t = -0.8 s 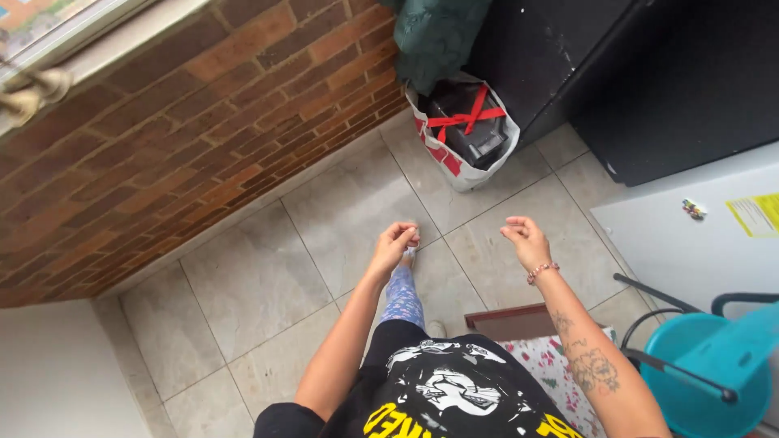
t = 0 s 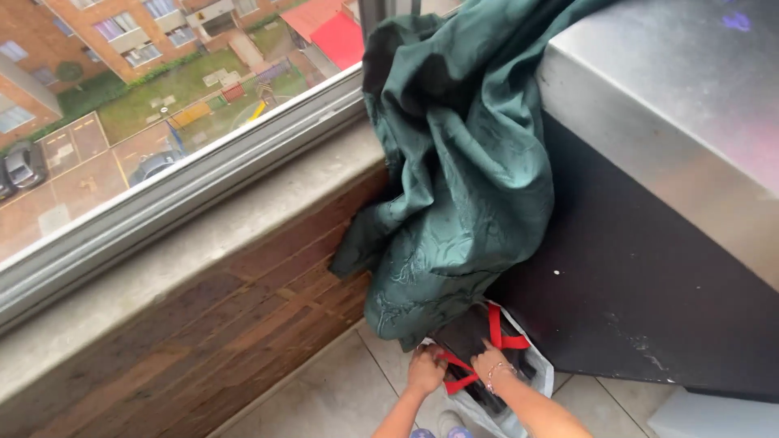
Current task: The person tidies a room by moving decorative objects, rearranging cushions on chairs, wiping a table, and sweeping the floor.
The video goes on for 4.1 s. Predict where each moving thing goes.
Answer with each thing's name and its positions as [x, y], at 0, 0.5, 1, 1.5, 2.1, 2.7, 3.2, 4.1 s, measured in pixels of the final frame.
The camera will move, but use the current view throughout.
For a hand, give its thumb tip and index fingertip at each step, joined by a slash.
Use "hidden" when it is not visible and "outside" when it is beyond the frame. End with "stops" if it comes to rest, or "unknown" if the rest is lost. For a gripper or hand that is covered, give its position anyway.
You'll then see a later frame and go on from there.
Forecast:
white tote bag with red handles: [484, 365] [512, 397] outside outside hidden hidden hidden hidden
left hand: [445, 359]/[443, 351] [431, 409]/[422, 409] outside outside outside unknown
right hand: [480, 367]/[475, 362] [481, 412]/[483, 413] outside outside outside outside outside outside

